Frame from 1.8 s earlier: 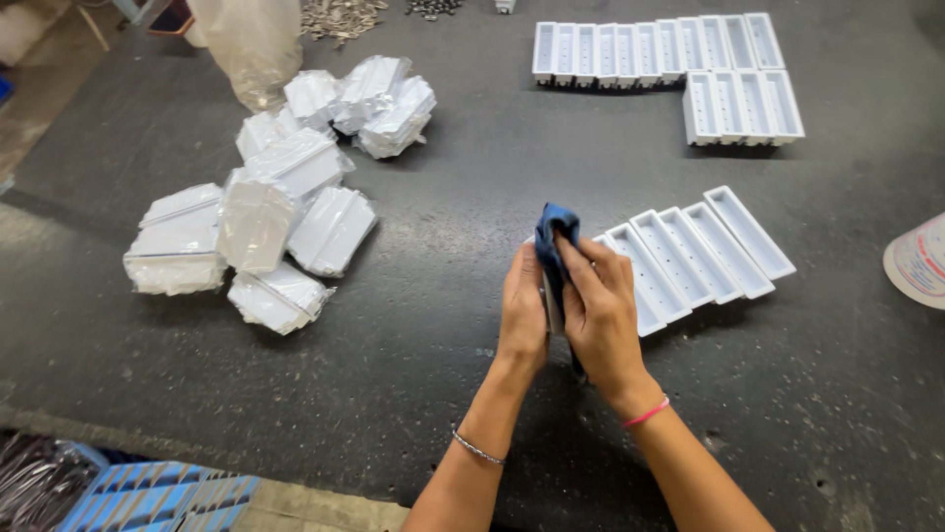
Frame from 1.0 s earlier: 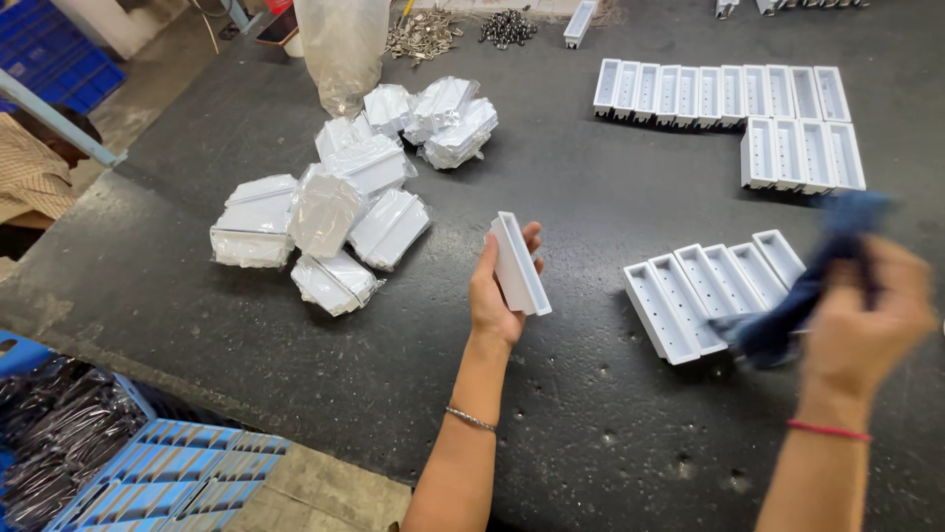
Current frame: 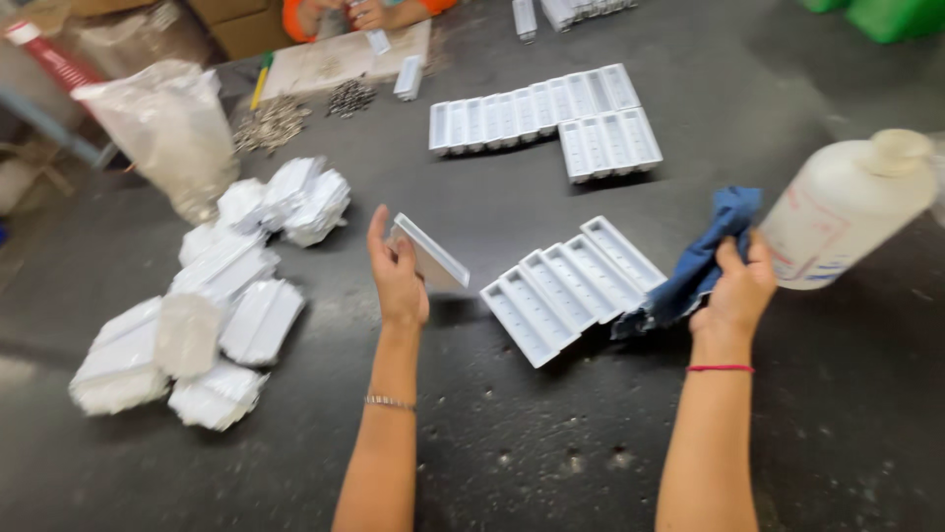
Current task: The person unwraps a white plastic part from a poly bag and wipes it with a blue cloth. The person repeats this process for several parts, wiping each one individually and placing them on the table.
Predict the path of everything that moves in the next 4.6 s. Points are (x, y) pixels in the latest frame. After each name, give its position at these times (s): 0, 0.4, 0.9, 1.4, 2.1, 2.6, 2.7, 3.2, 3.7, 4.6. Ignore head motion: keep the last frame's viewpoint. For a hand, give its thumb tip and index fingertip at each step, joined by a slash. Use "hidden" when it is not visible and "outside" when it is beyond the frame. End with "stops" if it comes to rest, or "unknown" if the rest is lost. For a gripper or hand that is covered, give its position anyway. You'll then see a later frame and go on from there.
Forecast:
blue denim cloth: (697, 269) (698, 261) (694, 257) (697, 261) (665, 266) (548, 282) (542, 302) (562, 340) stops
white plastic tray part: (431, 253) (494, 186) (553, 157) stops
white plastic tray part: (518, 322) (518, 322) (518, 322) (518, 322) (418, 289) (427, 287) (429, 286) (434, 286) (439, 288) (461, 292)
left hand: (409, 237)/(388, 209) (490, 189)/(483, 172) (569, 182)/(559, 173) (500, 249)/(480, 239) (404, 293)/(421, 279) (414, 286)/(437, 269) (417, 284)/(442, 265) (424, 280)/(448, 262) (430, 284)/(454, 265) (443, 284)/(477, 271)
right hand: (723, 233)/(733, 215) (729, 226)/(735, 205) (726, 222)/(731, 202) (724, 227)/(733, 208) (683, 231)/(690, 213) (559, 253)/(556, 230) (549, 269)/(545, 245) (559, 285)/(542, 272) stops

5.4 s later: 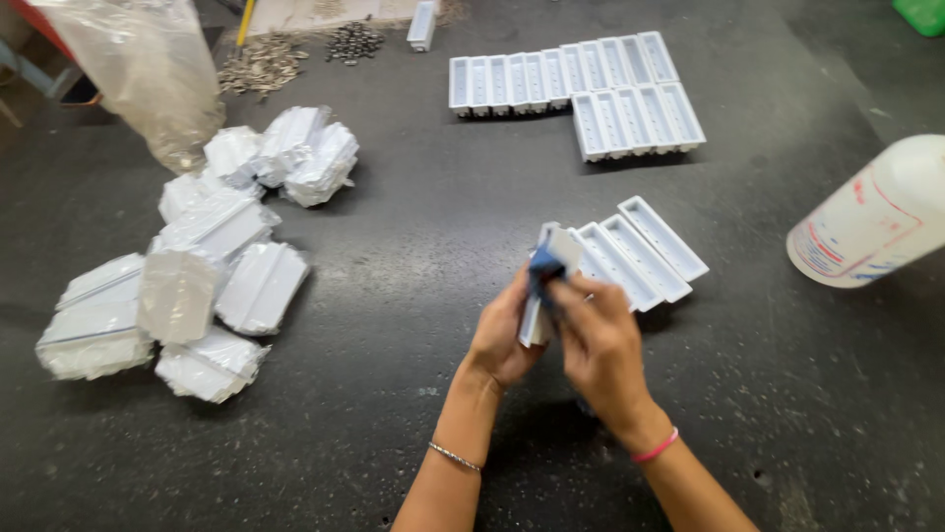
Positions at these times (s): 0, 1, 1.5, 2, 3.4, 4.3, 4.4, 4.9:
blue denim cloth: (546, 276) (607, 305) (605, 310) (605, 312) (603, 314) (552, 315) (548, 320) (532, 274)
white plastic tray part: (543, 288) (455, 273) (464, 276) (473, 286) (491, 344) (533, 319) (531, 320) (508, 337)
left hand: (523, 267)/(558, 256) (449, 265)/(472, 239) (454, 265)/(491, 244) (462, 272)/(507, 259) (476, 317)/(525, 330) (523, 273)/(549, 273) (515, 271)/(539, 267) (505, 273)/(526, 276)
right hand: (560, 313)/(551, 281) (612, 274)/(616, 251) (608, 275)/(613, 252) (608, 275)/(613, 252) (605, 276)/(610, 252) (549, 302)/(557, 271) (538, 314)/(535, 286) (547, 323)/(535, 304)

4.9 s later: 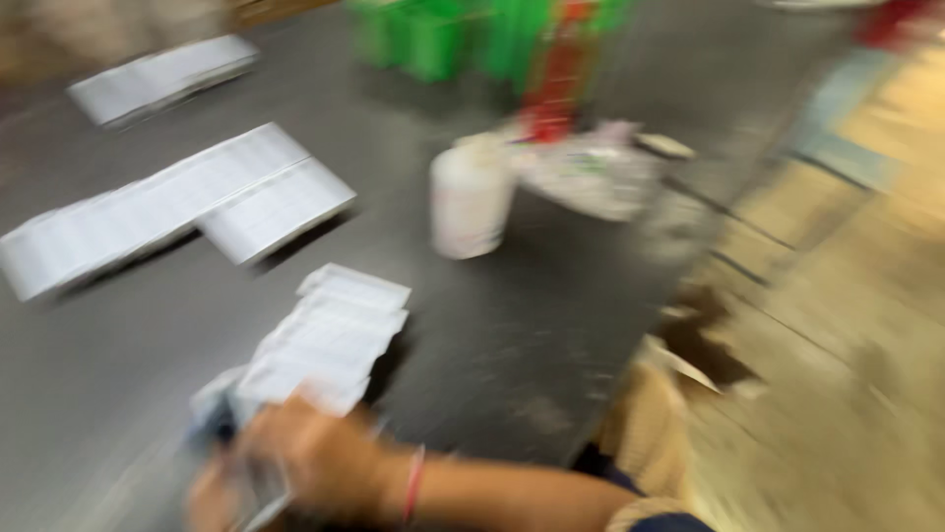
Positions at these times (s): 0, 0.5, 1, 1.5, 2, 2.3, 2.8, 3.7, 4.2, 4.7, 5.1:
blue denim cloth: (219, 417) (387, 387) (165, 517) outside (274, 522) outside (195, 476) (392, 299) (428, 287) (274, 519) (304, 514)
white plastic tray part: (258, 480) (250, 456) (243, 433) (222, 442) (175, 478) (194, 460) (222, 476) (140, 476) (158, 461) (140, 490) (131, 492)
left hand: (215, 423)/(241, 409) (272, 386)/(298, 374) (207, 435)/(236, 411) (182, 448)/(212, 415) (123, 475)/(157, 446) (134, 472)/(165, 426) (164, 456)/(183, 419) (86, 479)/(121, 454) (98, 472)/(142, 439) (49, 530)/(127, 468) outside/(96, 474)
right hand: (266, 447)/(243, 440) (271, 395)/(256, 385) (244, 492)/(188, 506) (233, 524)/outside (272, 501)/(247, 489) outside (161, 446)/(153, 420) (377, 270)/(383, 261) (421, 252)/(415, 240) (245, 490)/(239, 469) (245, 478)/(236, 484)

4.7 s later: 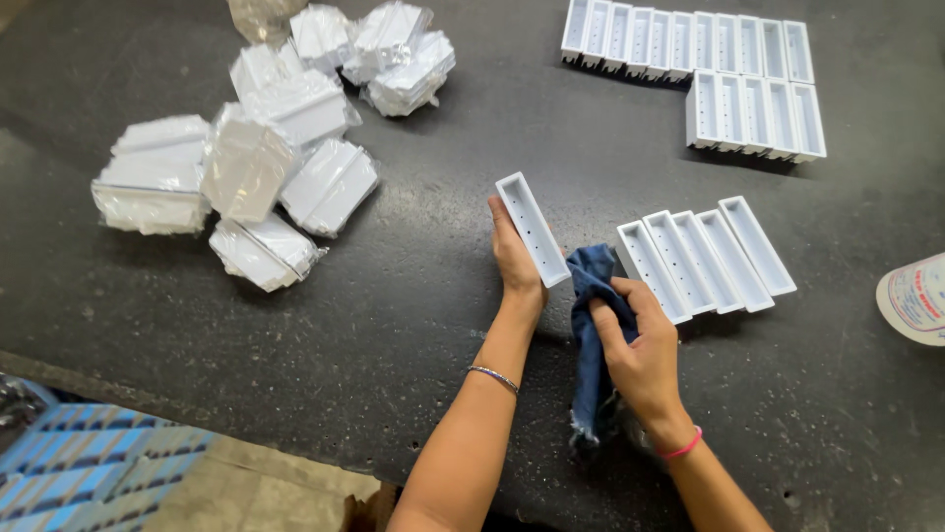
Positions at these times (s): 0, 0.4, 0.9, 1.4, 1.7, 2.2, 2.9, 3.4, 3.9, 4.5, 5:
blue denim cloth: (592, 340) (596, 357) (542, 310) (530, 307) (529, 309) (523, 314) (533, 304) (733, 286) (830, 316) (842, 320) (848, 321)
white plastic tray part: (532, 229) (536, 226) (541, 226) (539, 227) (535, 227) (533, 223) (529, 227) (532, 224) (539, 227) (547, 232) (560, 217)
left hand: (489, 202)/(536, 209) (474, 203)/(512, 194) (468, 203)/(512, 201) (464, 209)/(508, 203) (463, 210)/(507, 203) (463, 209)/(509, 203) (462, 207)/(510, 205) (475, 197)/(521, 212) (490, 193)/(535, 213) (510, 193)/(552, 218) (523, 205)/(541, 201)
right hand: (600, 302)/(604, 284) (591, 292)/(575, 288) (545, 280)/(560, 256) (533, 274)/(544, 257) (532, 275)/(544, 258) (525, 279)/(533, 258) (539, 272)/(546, 250) (754, 249)/(783, 241) (867, 286)/(898, 278) (889, 289)/(927, 281) (896, 289)/(936, 284)

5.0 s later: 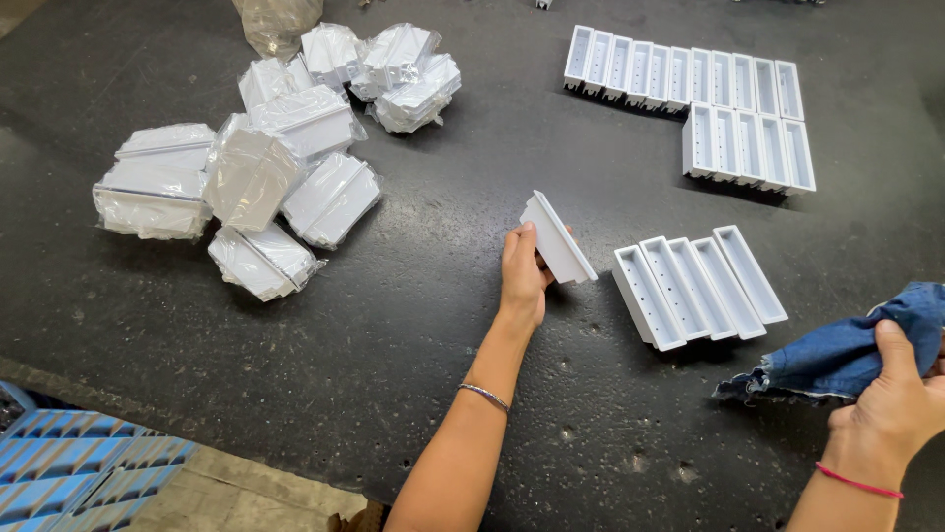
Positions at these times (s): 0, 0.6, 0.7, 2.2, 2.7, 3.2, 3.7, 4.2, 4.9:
blue denim cloth: (839, 352) (841, 353) (846, 354) (878, 355) (846, 356) (822, 349) (664, 311) (568, 358) (588, 295)
white plastic tray part: (558, 238) (554, 235) (550, 234) (679, 134) stops
white plastic tray part: (648, 297) (648, 297) (648, 297) (648, 297) (643, 295) (597, 262) (611, 279) (609, 271) (607, 299)
left hand: (524, 225)/(541, 222) (550, 233)/(528, 218) (552, 233)/(523, 210) (718, 175)/(717, 115) (658, 289)/(633, 299) (604, 238)/(617, 240) (614, 236)/(637, 233) (598, 239)/(618, 234) (606, 244)/(622, 238)
right hand: (884, 323)/(923, 319) (887, 320)/(923, 320) (891, 324)/(923, 320) (925, 325)/outside (897, 327)/(923, 326) (860, 316)/(881, 309) (678, 285)/(699, 266) (578, 337)/(579, 309) (597, 279)/(595, 253)

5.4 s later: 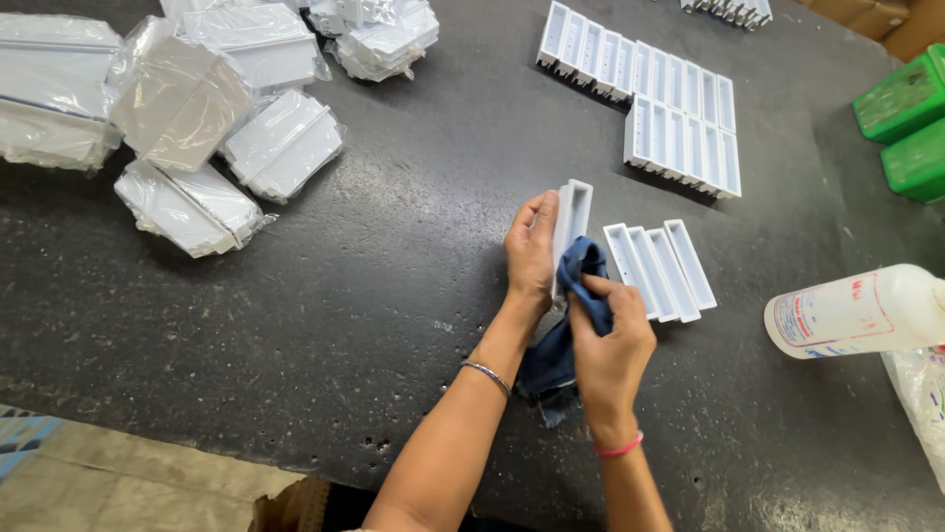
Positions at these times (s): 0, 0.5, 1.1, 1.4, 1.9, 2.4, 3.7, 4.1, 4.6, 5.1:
blue denim cloth: (565, 328) (551, 322) (565, 323) (590, 273) (611, 229) (638, 263) (578, 368) (577, 401) stops
white plastic tray part: (570, 236) (544, 224) (554, 231) (573, 241) (585, 253) (564, 230) (567, 231) (563, 228) (559, 226) (568, 231)
left hand: (547, 199)/(561, 201) (514, 197)/(530, 199) (534, 194)/(557, 190) (558, 195)/(580, 191) (585, 204)/(599, 199) (550, 190)/(582, 215) (547, 190)/(587, 173) (542, 188)/(585, 168) (538, 187)/(578, 168) (550, 189)/(594, 170)
right hand: (570, 297)/(582, 279) (554, 295)/(570, 280) (576, 289)/(592, 273) (598, 237)/(613, 225) (622, 193)/(637, 183) (654, 215)/(669, 206) (575, 360)/(569, 327) (579, 369)/(576, 357) (592, 361)/(588, 343) (590, 362)/(585, 343)

